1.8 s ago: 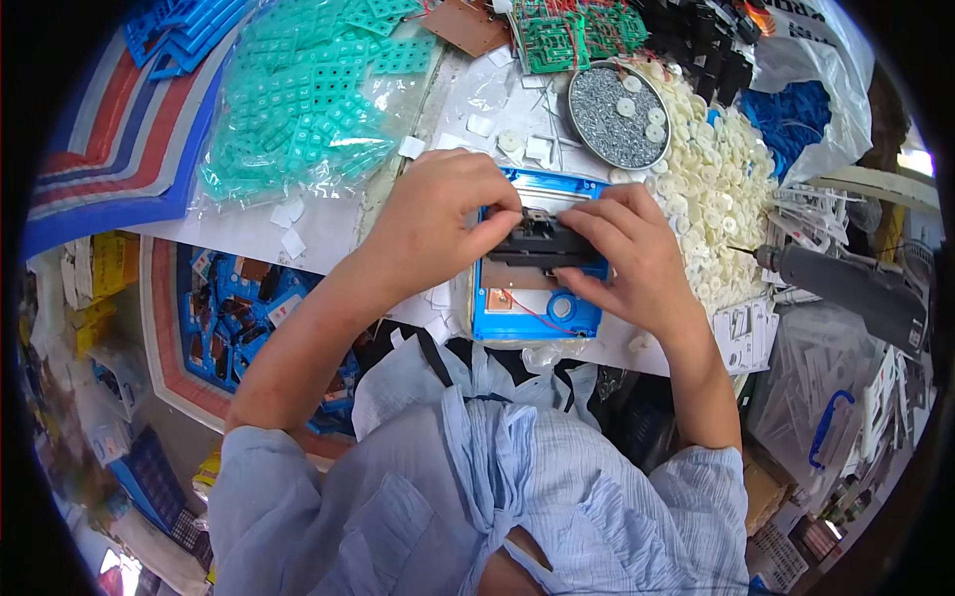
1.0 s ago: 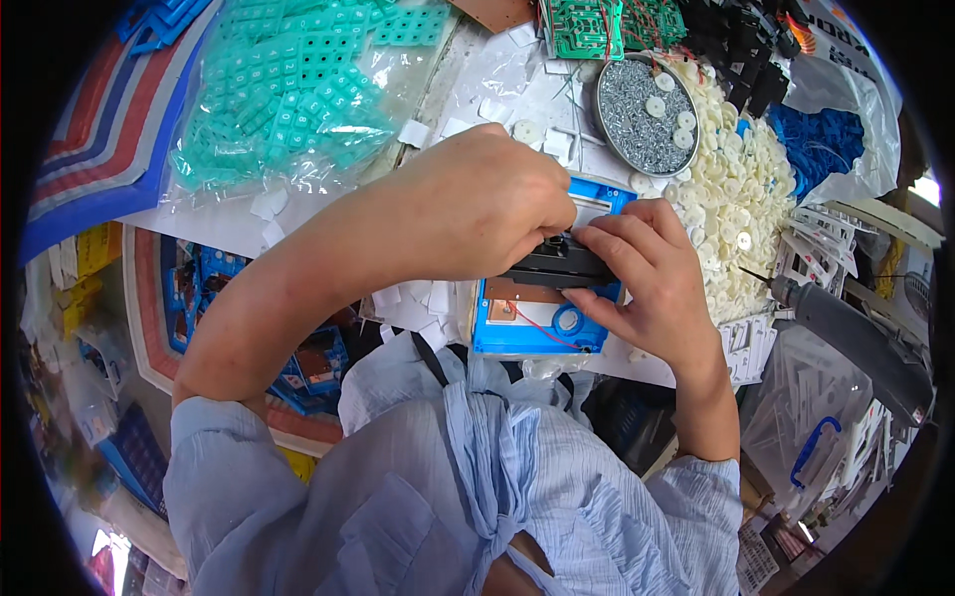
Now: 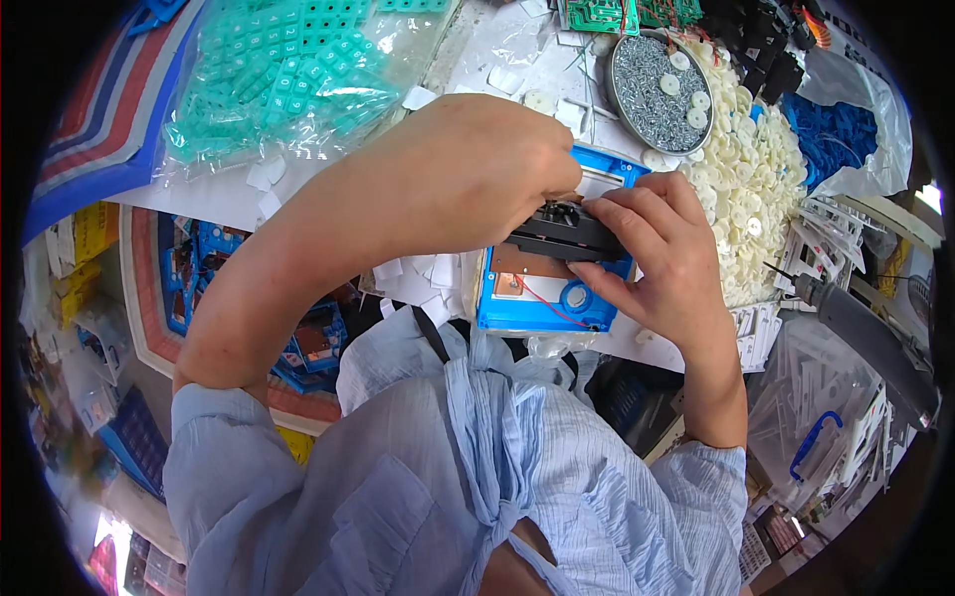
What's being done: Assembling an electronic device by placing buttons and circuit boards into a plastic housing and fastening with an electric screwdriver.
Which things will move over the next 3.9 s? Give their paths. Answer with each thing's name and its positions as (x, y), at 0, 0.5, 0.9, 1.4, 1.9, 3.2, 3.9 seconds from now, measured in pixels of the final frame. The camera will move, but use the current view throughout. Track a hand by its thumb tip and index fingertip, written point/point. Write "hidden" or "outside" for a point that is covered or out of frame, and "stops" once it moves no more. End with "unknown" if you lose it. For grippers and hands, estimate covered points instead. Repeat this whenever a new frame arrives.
left hand: (536, 200)/(528, 192) (545, 210)/(540, 200) (545, 206)/(540, 195) (541, 207)/(536, 198) (548, 205)/(537, 197) (553, 202)/(537, 191) (612, 140)/(592, 132)
right hand: (592, 265)/(594, 203) (593, 269)/(594, 204) (593, 267)/(595, 202) (590, 267)/(589, 203) (590, 264)/(582, 204) (591, 269)/(574, 211) (589, 269)/(601, 205)

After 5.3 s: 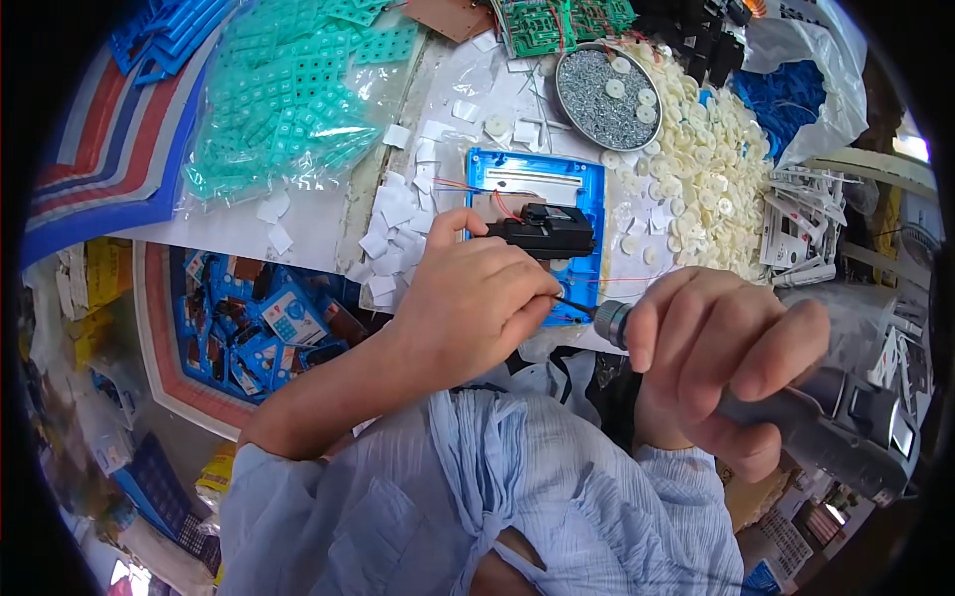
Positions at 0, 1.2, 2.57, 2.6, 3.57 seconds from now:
gray electric screwdriver: (776, 398) (772, 255) (706, 222) (702, 222) (731, 256)
left hand: (536, 302)/(547, 292) (499, 271)/(510, 224) (492, 278)/(519, 227) stops
right hand: (739, 490)/(756, 389) (796, 320)/(770, 223) (663, 291)/(667, 203) (660, 292)/(665, 204) (724, 332)/(725, 248)

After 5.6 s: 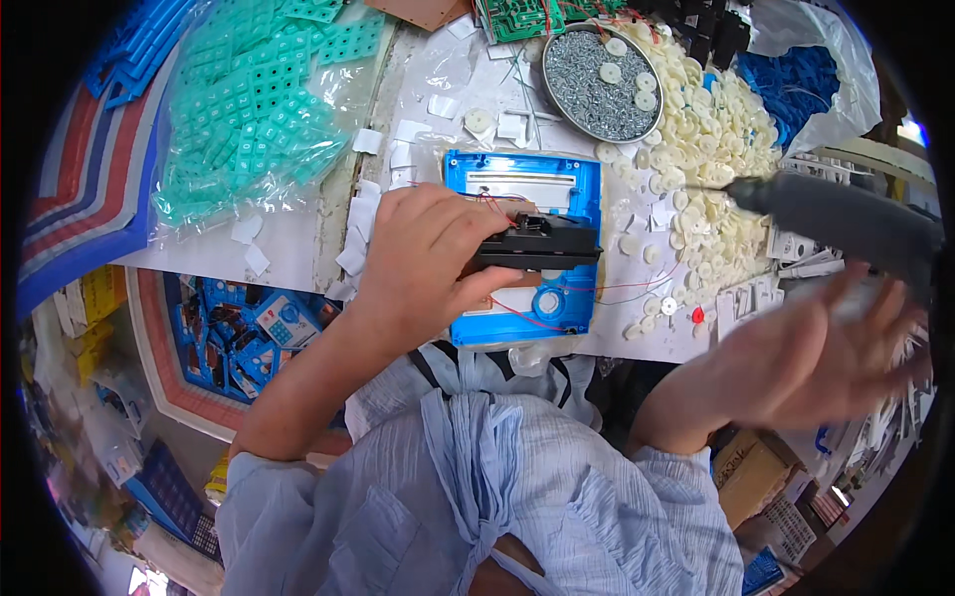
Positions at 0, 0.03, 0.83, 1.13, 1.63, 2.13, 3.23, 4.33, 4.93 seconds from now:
left hand: (506, 277)/(503, 227) (505, 277)/(503, 227) (501, 223)/(503, 210) (501, 224)/(509, 209) (495, 227)/(510, 213) (499, 227)/(509, 212) (482, 222)/(501, 210) (508, 212)/(507, 204) (504, 220)/(500, 211)
right hand: (793, 281)/(887, 240) (769, 310)/(884, 276) (552, 276)/(531, 223) (549, 276)/(533, 224) (551, 278)/(534, 224) (554, 280)/(534, 224) (546, 281)/(547, 225) (544, 272)/(548, 215) (545, 278)/(537, 220)

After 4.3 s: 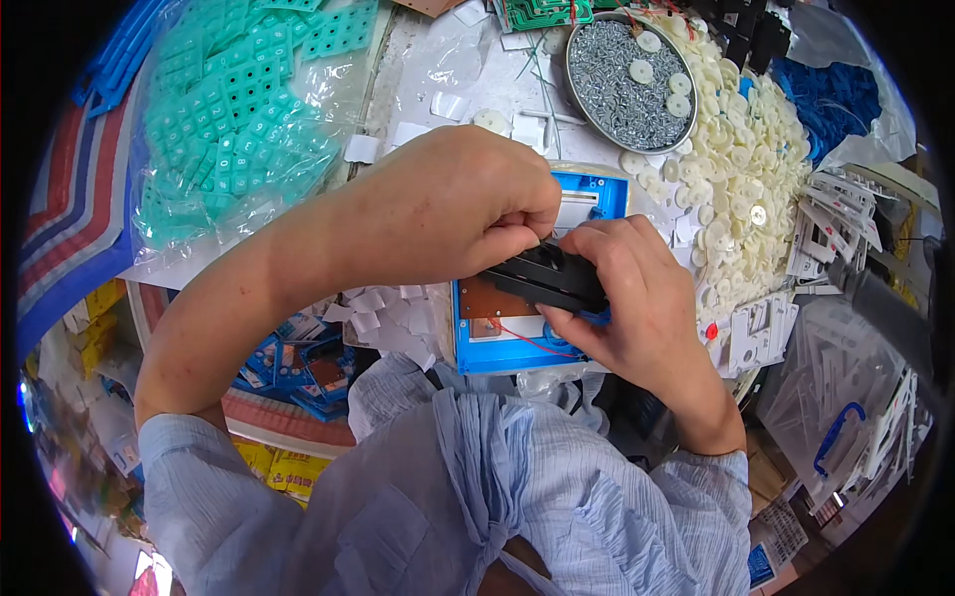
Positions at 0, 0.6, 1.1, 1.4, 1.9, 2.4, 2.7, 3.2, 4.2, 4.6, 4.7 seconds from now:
black plastic mechanism: (545, 276) (543, 282) (548, 280) (554, 278) (553, 279) (546, 283) (545, 286) (543, 285) (539, 295) stops
left hand: (523, 236)/(522, 227) (518, 243)/(514, 233) (526, 240)/(518, 228) (535, 239)/(526, 223) (533, 240)/(526, 224) (520, 250)/(505, 243) (525, 231)/(512, 223) (533, 234)/(526, 223) (511, 258)/(511, 249) (515, 261)/(523, 243) (514, 260)/(519, 243)
right hand: (560, 298)/(568, 242) (559, 304)/(556, 246) (559, 302)/(553, 245) (559, 300)/(565, 240) (561, 302)/(564, 242) (562, 306)/(549, 253) (566, 307)/(551, 252) (565, 310)/(552, 255) (564, 323)/(552, 266) stops

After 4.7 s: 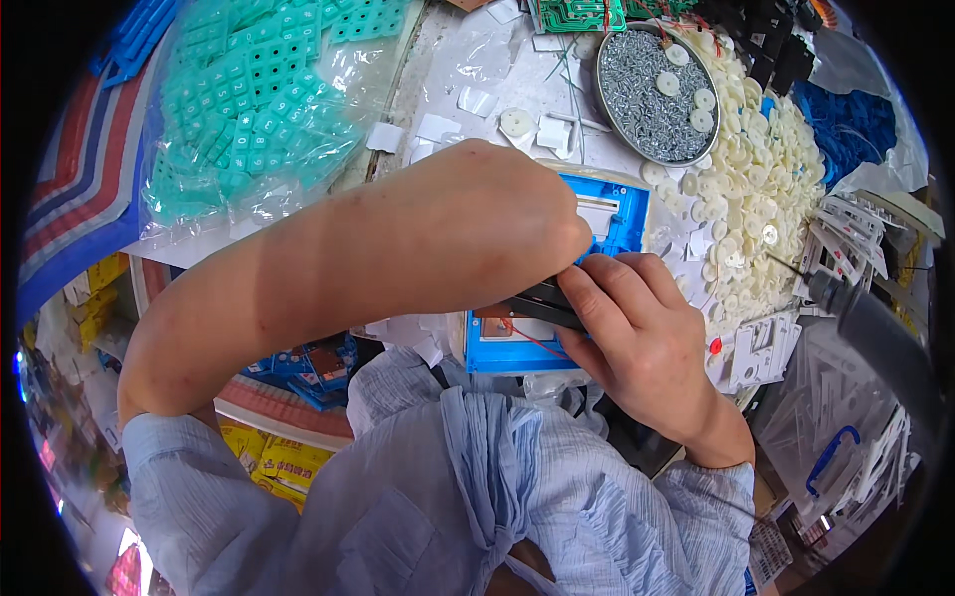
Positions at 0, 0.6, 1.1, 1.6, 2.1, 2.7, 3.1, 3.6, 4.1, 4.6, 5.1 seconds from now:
left hand: (533, 261)/(539, 245) (532, 262)/(541, 247) (527, 269)/(547, 249) (529, 268)/(558, 252) (524, 271)/(551, 248) (530, 268)/(557, 246) (538, 268)/(556, 247) (534, 272)/(552, 250) (533, 269)/(546, 248) (538, 264)/(534, 247) (536, 256)/(530, 250)
right hand: (577, 327)/(567, 269) (574, 327)/(566, 271) (573, 324)/(564, 275) (572, 323)/(563, 275) (573, 328)/(562, 272) (577, 336)/(562, 266) (578, 334)/(570, 260) (572, 327)/(587, 271) (575, 336)/(568, 269) (578, 336)/(569, 264) (576, 331)/(562, 261)

